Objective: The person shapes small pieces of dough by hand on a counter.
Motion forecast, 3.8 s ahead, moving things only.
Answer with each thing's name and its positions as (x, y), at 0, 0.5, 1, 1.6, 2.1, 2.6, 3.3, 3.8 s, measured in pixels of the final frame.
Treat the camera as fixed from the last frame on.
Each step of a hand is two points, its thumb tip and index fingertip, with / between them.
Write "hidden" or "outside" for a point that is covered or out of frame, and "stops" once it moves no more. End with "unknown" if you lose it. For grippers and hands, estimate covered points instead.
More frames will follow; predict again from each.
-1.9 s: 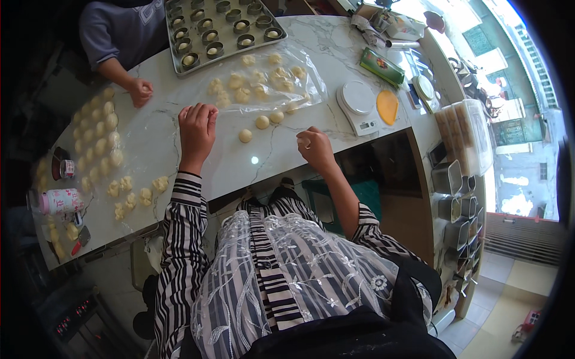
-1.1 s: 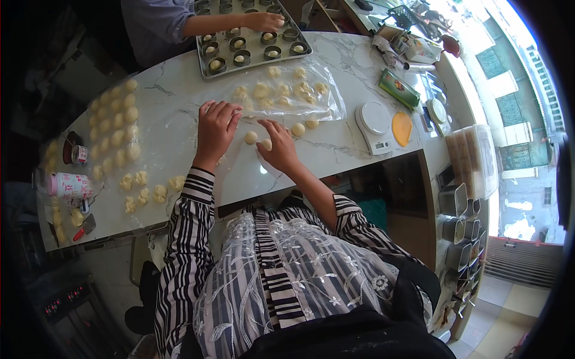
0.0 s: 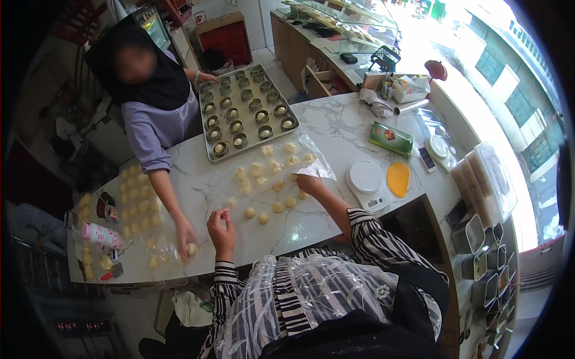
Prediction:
clear plastic sheet: (270, 178) (277, 187) stops
small dough ball: hidden (317, 212) (319, 220) hidden hidden hidden hidden (305, 214)
left hand: (228, 214)/(227, 210) (252, 236)/(245, 228) (282, 234)/(269, 225) (280, 235)/(267, 227) (281, 235)/(270, 226) (283, 233)/(272, 225) (257, 239)/(244, 232) (256, 239)/(242, 232)
right hand: (298, 176)/(296, 169) (314, 219)/(309, 206) (312, 228)/(304, 217) (300, 223)/(295, 215) (308, 231)/(303, 227) (313, 210)/(311, 205) (316, 213)/(314, 206) (302, 217)/(298, 207)

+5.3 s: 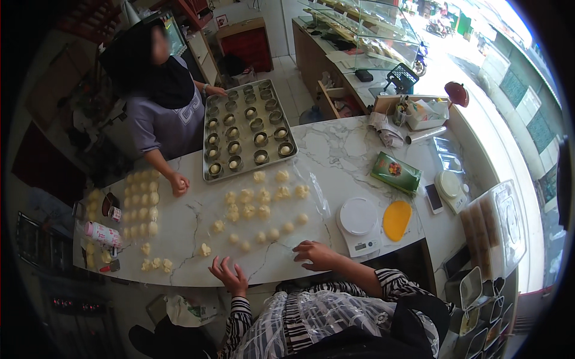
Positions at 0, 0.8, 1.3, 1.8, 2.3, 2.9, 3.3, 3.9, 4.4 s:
small dough ball: hidden hidden hidden hidden hidden hidden (297, 253) (306, 243) (305, 240)
right hand: (301, 259)/(295, 257) (287, 259)/(282, 253) (299, 249)/(294, 244) (284, 251)/(280, 249) (303, 238)/(301, 229) (289, 250)/(286, 244) (293, 247)/(295, 244) (300, 239)/(302, 235) (297, 236)/(302, 227)

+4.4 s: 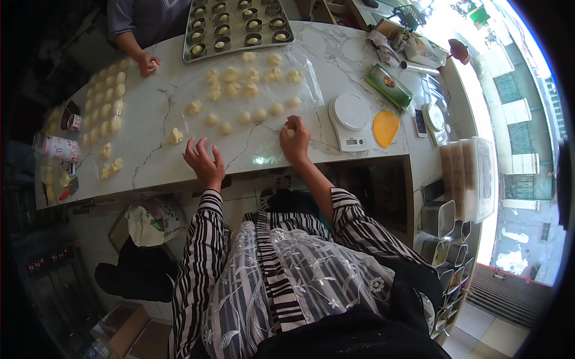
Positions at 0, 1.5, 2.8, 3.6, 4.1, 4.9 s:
small dough ball: (290, 133) (294, 142) (286, 141) (288, 144) (307, 133) (282, 93)
left hand: (214, 144)/(204, 137) (213, 146)/(203, 139) (211, 145)/(202, 137) (218, 141)/(206, 128) (207, 137)/(204, 133) (201, 139)/(198, 139)
right hand: (282, 127)/(289, 117) (288, 133)/(287, 122) (278, 135)/(279, 124) (287, 145)/(283, 132) (304, 126)/(301, 121) (273, 96)/(276, 81)

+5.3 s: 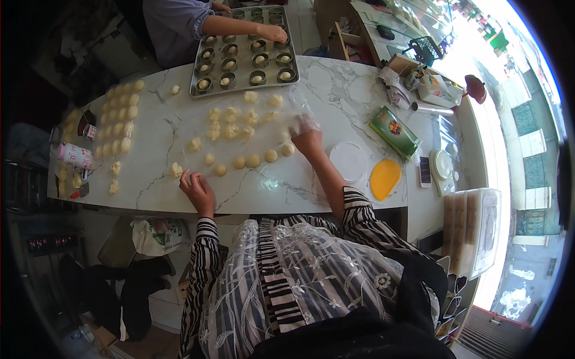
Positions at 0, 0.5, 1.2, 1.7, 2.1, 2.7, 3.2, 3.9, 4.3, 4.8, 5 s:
left hand: (201, 173)/(200, 172) (202, 173)/(201, 172) (206, 175)/(184, 169) (208, 174)/(179, 166) (213, 174)/(186, 163) (208, 173)/(184, 164) stops
right hand: (290, 129)/(292, 116) (297, 119)/(296, 112) (279, 182)/(276, 169) (278, 176)/(278, 167) (282, 177)/(282, 173) (292, 174)/(291, 171) (288, 168)/(290, 161) (291, 167)/(293, 160) (289, 170)/(291, 162) (277, 173)/(277, 166) (287, 174)/(288, 167)

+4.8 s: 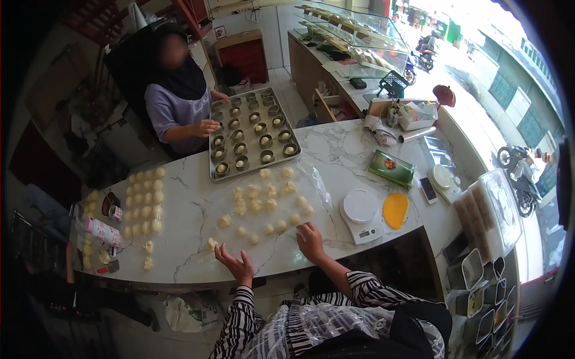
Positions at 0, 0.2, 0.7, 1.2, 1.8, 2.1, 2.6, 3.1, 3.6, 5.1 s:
right hand: (301, 235)/(300, 229) (311, 234)/(310, 228) (310, 225)/(310, 214) (307, 234)/(305, 224) (317, 227)/(312, 214) (304, 233)/(300, 227) (309, 239)/(306, 229) (305, 237)/(307, 229) (304, 239)/(299, 226) (301, 230)/(298, 224)

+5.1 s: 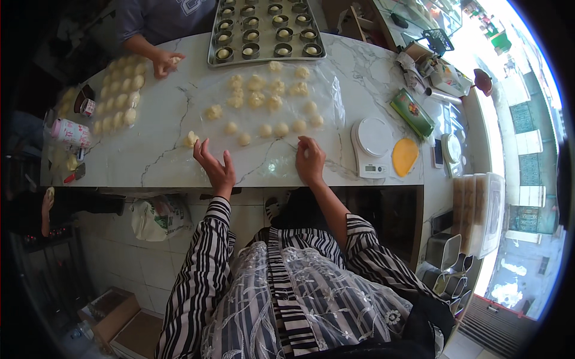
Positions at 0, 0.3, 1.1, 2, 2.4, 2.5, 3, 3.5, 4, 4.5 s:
small dough ball: (306, 153) (315, 153) (310, 157) (329, 142) (313, 148) (314, 164) (327, 153) (320, 153) (312, 154) (314, 158)
left hand: (226, 147)/(206, 136) (226, 149)/(206, 137) (226, 146)/(206, 135) (228, 145)/(209, 134) (228, 145)/(208, 133) (225, 146)/(206, 135) (225, 145)/(206, 134) (228, 144)/(210, 133) (227, 145)/(208, 134) (229, 147)/(221, 136)
right hand: (303, 143)/(301, 135) (311, 143)/(312, 134) (309, 167)/(310, 145) (320, 138)/(323, 127) (311, 144)/(314, 133) (310, 152)/(312, 141) (322, 144)/(326, 133) (313, 135)/(315, 126) (306, 146)/(311, 135) (315, 166)/(320, 141)

